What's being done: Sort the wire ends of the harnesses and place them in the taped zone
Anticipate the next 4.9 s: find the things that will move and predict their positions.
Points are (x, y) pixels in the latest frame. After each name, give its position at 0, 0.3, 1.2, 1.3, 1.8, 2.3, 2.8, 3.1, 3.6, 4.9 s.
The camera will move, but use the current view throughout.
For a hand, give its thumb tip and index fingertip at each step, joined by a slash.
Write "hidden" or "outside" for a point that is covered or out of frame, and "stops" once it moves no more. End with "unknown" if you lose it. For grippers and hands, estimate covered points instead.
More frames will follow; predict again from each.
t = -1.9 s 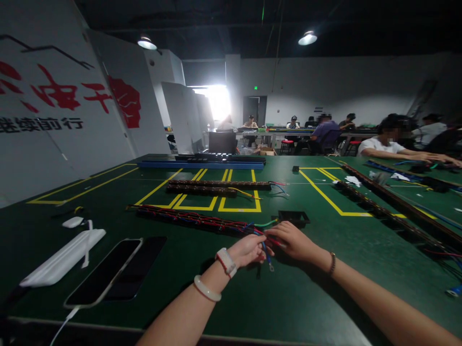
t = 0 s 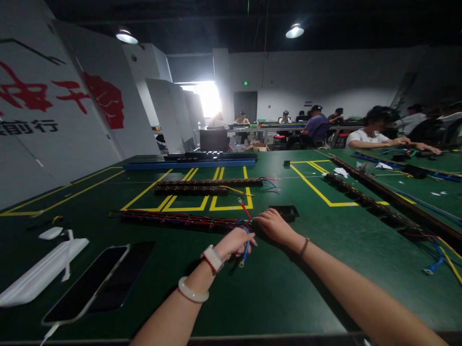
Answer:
left hand: (256, 234)/(256, 247) (257, 237)/(253, 250) (257, 235)/(255, 245) (256, 234)/(256, 243) (257, 234)/(261, 238) (260, 240)/(263, 238) (258, 234)/(262, 239) (255, 235)/(261, 240) (255, 232)/(259, 238) (257, 235)/(262, 242)
right hand: (261, 224)/(253, 221) (259, 225)/(253, 222) (262, 216)/(260, 209) (264, 225)/(259, 215) (265, 230)/(262, 227) (263, 240)/(263, 234) (262, 225)/(262, 225) (258, 216)/(260, 215) (259, 226)/(253, 223) (249, 203)/(248, 212)

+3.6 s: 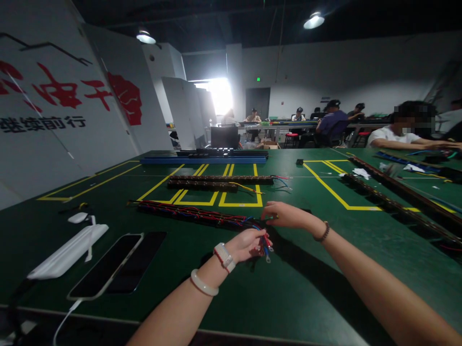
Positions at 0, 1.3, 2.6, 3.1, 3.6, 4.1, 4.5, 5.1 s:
left hand: (265, 231)/(269, 237) (266, 234)/(271, 241) (263, 234)/(258, 249) (267, 236)/(262, 245) (268, 236)/(266, 246) (266, 233)/(266, 243) (266, 233)/(270, 239) (275, 236)/(272, 239)
right hand: (269, 225)/(263, 221) (260, 200)/(258, 209) (262, 217)/(261, 218) (261, 210)/(260, 213) (272, 215)/(267, 212) (276, 224)/(272, 217) (278, 231)/(276, 228) (272, 244)/(274, 237)

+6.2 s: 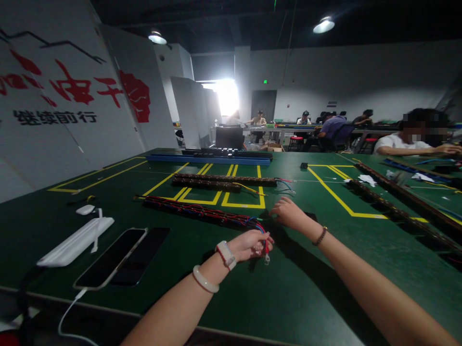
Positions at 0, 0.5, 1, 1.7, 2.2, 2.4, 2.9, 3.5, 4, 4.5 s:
left hand: (269, 234)/(271, 242) (265, 231)/(272, 240) (268, 238)/(270, 243) (268, 235)/(272, 241) (265, 232)/(269, 238) (264, 230)/(266, 239) (264, 236)/(258, 248) (267, 236)/(264, 243) stops
right hand: (275, 220)/(271, 217) (274, 242)/(268, 238) (252, 208)/(256, 212) (253, 210)/(255, 210) (269, 227)/(263, 220) (269, 226)/(263, 220) (268, 227)/(262, 220) (253, 214)/(253, 208) (272, 216)/(271, 209) (279, 221)/(276, 213)

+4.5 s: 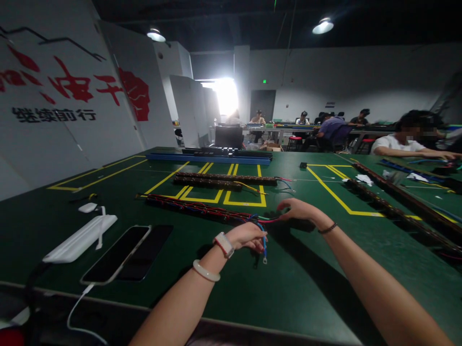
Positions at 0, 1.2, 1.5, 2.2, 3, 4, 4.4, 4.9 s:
left hand: (271, 234)/(266, 242) (273, 232)/(275, 237) (273, 230)/(275, 235) (267, 224)/(271, 230) (270, 226)/(273, 235) (268, 229)/(275, 237) (270, 229)/(273, 236) (268, 234)/(264, 244)
right hand: (280, 219)/(277, 211) (282, 250)/(277, 235) (273, 245)/(277, 238) (276, 211)/(273, 212) (279, 226)/(269, 218) (263, 202)/(263, 212) (271, 222)/(266, 218) (271, 222)/(266, 218)

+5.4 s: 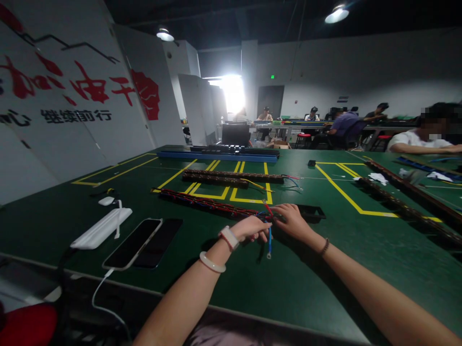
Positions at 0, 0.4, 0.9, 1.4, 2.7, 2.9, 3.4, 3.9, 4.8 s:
left hand: (274, 225)/(270, 237) (275, 233)/(270, 238) (278, 230)/(276, 237) (275, 227)/(278, 231) (274, 228)/(275, 235) (275, 228)/(274, 236) (274, 227)/(275, 235) stops
right hand: (274, 219)/(268, 210) (274, 199)/(275, 200) (284, 228)/(276, 214) (280, 225)/(281, 225) (283, 212)/(283, 215) (284, 210)/(279, 210) (281, 223)/(271, 217) (279, 222)/(277, 223) (251, 206)/(251, 209)

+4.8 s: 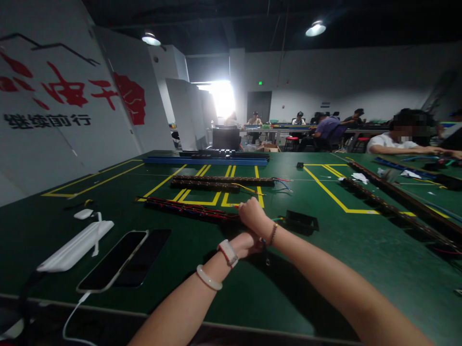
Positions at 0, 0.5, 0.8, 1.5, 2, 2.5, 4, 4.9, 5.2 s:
long black harness with red wires and end box: (214, 213) (213, 214) (215, 215) (212, 215) (213, 213) (211, 215) (207, 212) (217, 192) (216, 191)
left hand: (267, 232)/(267, 237) (267, 231)/(269, 240) (267, 231)/(268, 241) (265, 235)/(259, 248) (263, 225)/(259, 240) (253, 214)/(252, 225) (240, 209)/(241, 200) (241, 214)/(240, 214) (241, 213)/(241, 215)
right hand: (243, 212)/(243, 215) (269, 213)/(268, 212) (271, 226)/(265, 222) (270, 226)/(265, 222) (268, 223)/(261, 212) (273, 209)/(274, 212) (241, 221)/(243, 212) (241, 193)/(248, 187) (248, 199)/(247, 189)

